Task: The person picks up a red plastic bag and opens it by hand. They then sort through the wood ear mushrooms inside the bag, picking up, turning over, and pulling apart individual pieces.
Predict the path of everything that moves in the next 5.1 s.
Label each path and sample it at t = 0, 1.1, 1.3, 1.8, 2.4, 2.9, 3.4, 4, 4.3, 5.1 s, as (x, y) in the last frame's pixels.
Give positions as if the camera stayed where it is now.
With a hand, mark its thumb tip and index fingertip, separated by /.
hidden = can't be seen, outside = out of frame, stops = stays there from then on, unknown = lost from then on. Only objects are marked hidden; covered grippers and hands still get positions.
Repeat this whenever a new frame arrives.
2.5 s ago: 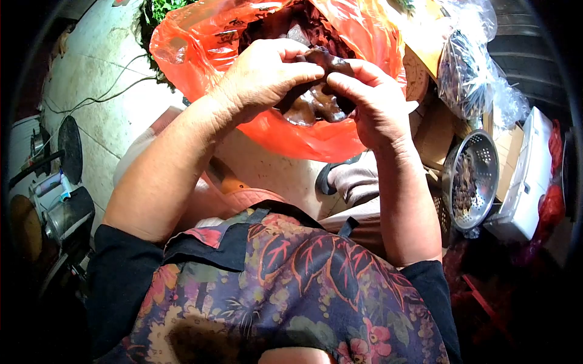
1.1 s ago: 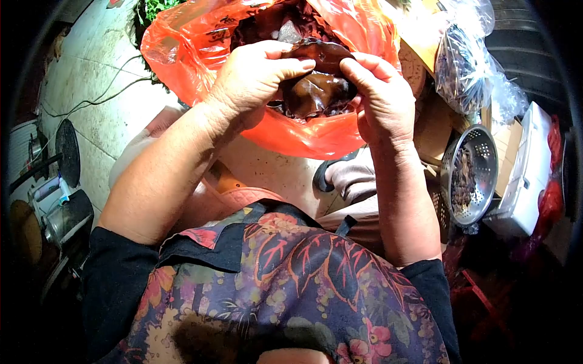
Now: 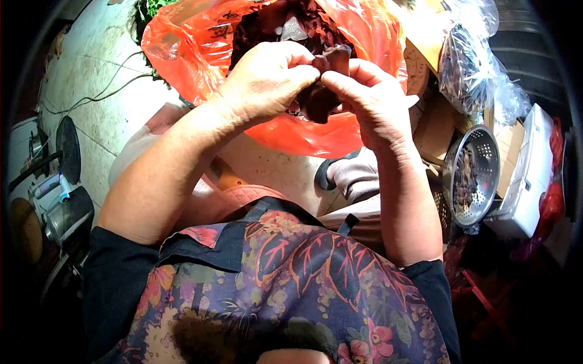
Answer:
dark brown wood ear mushroom: (326, 82) (343, 73) (345, 73) (375, 62) hidden hidden hidden hidden hidden hidden
large dark brown wood ear mushroom: hidden hidden hidden hidden hidden (316, 12) (324, 65) (322, 64) (319, 62) (320, 79)
left hand: (313, 73)/(316, 78) (331, 68)/(331, 65) (328, 62)/(332, 62) (272, 64)/(283, 57) (285, 35)/(284, 21) (300, 26)/(308, 13) (321, 68)/(319, 46) (313, 43)/(317, 39) (313, 36)/(316, 37) (322, 34)/(332, 44)
right hand: (330, 76)/(328, 72) (350, 64)/(345, 60) (361, 59)/(355, 52) (375, 64)/(372, 55) (336, 82)/(341, 63) (353, 55)/(346, 44) (342, 67)/(335, 49) (354, 72)/(344, 58) (354, 75)/(344, 57) (344, 78)/(339, 62)

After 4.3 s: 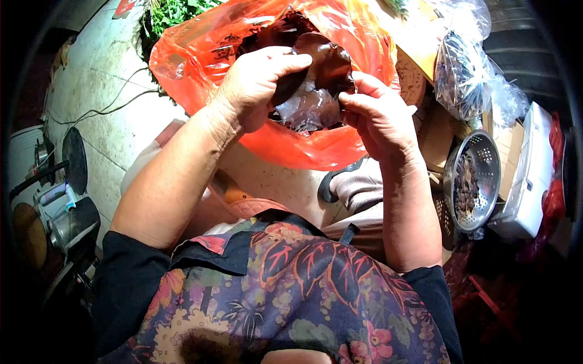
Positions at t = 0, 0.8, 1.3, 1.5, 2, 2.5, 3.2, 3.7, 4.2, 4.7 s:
large dark brown wood ear mushroom: (313, 83) (315, 99) (316, 110) (320, 105) (314, 121) (323, 101) (288, 73) (326, 108) (328, 91) (315, 106)
left hand: (307, 58)/(310, 59) (314, 57)/(324, 65) (323, 98)/(321, 95) (319, 103)/(319, 99) (322, 106)/(322, 100) (324, 107)/(324, 94) (283, 71)/(289, 56) (320, 98)/(324, 88) (319, 91)/(323, 84) (307, 110)/(313, 102)
right hand: (346, 93)/(337, 76) (337, 96)/(333, 81) (332, 100)/(332, 96) (330, 102)/(334, 104) (325, 108)/(337, 111) (345, 96)/(341, 87) (363, 94)/(363, 77) (334, 102)/(337, 104) (344, 90)/(343, 87) (321, 112)/(322, 99)

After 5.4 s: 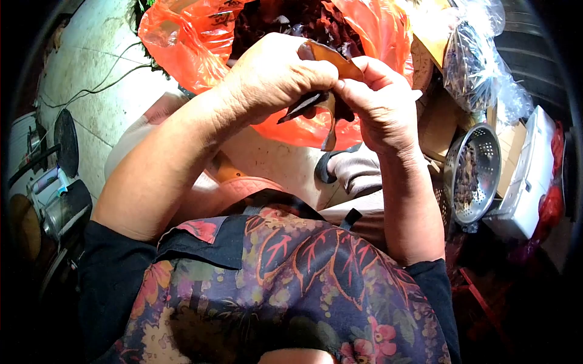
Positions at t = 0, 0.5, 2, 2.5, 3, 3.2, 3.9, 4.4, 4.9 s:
large dark brown wood ear mushroom: (328, 91) (330, 76) (336, 72) (330, 88) (328, 88) (329, 87) (342, 65) (347, 72) (373, 72)
left hand: (335, 74)/(335, 78) (335, 64)/(336, 68) (326, 63)/(328, 55) (327, 78)/(324, 81) (329, 75)/(329, 78) (328, 74)/(330, 75) (319, 43)/(320, 45) (331, 53)/(330, 50) (307, 55)/(316, 35)
right hand: (337, 82)/(337, 76) (346, 66)/(342, 64) (354, 64)/(347, 62) (336, 79)/(335, 75) (331, 81)/(334, 76) (332, 79)/(333, 73) (360, 58)/(356, 52) (351, 70)/(345, 66) (371, 77)/(368, 68)

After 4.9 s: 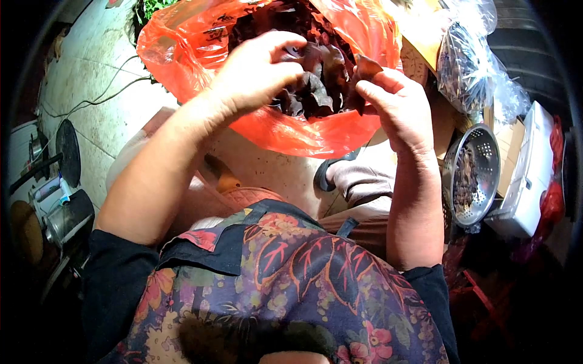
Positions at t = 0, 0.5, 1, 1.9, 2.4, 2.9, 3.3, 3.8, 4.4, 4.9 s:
small dark wood ear mushroom: hidden hidden hidden (302, 57) (328, 65) hidden hidden hidden hidden hidden
gray-brown wood ear mushroom: hidden hidden hidden hidden hidden (299, 60) (315, 83) (318, 80) (309, 79) (298, 85)
left hand: (297, 67)/(305, 47) (276, 139)/(276, 129) (273, 79)/(264, 63) (294, 62)/(303, 45) (291, 51)/(289, 49) (291, 53)/(303, 44) (308, 78)/(326, 65) (307, 73)/(307, 73) (312, 73)/(315, 70) (307, 66)/(314, 68)
right hand: (360, 85)/(358, 77) (323, 107)/(315, 82) (331, 108)/(327, 93) (324, 83)/(329, 63) (336, 62)/(334, 56) (336, 80)/(333, 59) (326, 74)/(323, 68) (329, 72)/(324, 68) (322, 80)/(322, 77) (316, 74)/(318, 72)

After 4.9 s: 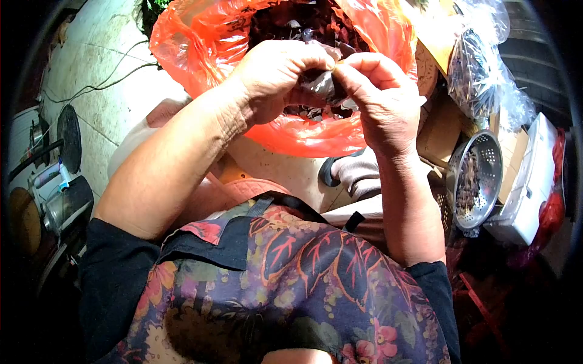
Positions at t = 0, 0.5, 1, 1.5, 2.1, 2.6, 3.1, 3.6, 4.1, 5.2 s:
gray-brown wood ear mushroom: (321, 78) (309, 35) hidden hidden hidden hidden hidden hidden hidden hidden
large amber wood ear mushroom: hidden hidden hidden hidden (300, 1) (349, 38) (318, 42) (314, 37) (337, 72) (305, 47)
left hand: (331, 60)/(337, 63) (313, 37)/(319, 36) (286, 63)/(303, 52) outside (297, 19)/(300, 11) (288, 61)/(312, 51) (340, 33)/(351, 40) (301, 25)/(323, 11) (342, 62)/(352, 54) (297, 28)/(299, 24)
right hand: (341, 68)/(342, 66) (368, 58)/(365, 50) (353, 80)/(351, 64) (339, 84)/(339, 64) (338, 86)/(342, 64) (362, 50)/(343, 23) (322, 73)/(319, 39) (392, 61)/(383, 44) (383, 65)/(377, 43) (386, 46)/(381, 30)

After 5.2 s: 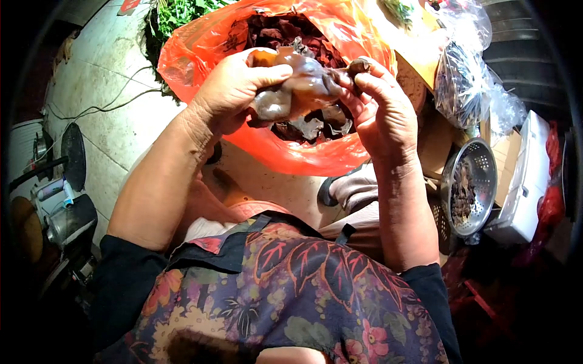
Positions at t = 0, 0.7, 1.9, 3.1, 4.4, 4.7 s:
large amber wood ear mushroom: (297, 84) (276, 75) (293, 90) (304, 109) (305, 99) (282, 88)
left hand: (289, 68)/(291, 63) (277, 56)/(282, 53) (294, 70)/(295, 61) (310, 90)/(307, 89) (308, 83)/(310, 82) (285, 64)/(294, 64)
right hand: (365, 78)/(360, 63) (378, 74)/(349, 56) (332, 76)/(319, 71) (323, 93)/(320, 88) (349, 75)/(344, 69) (355, 81)/(353, 72)

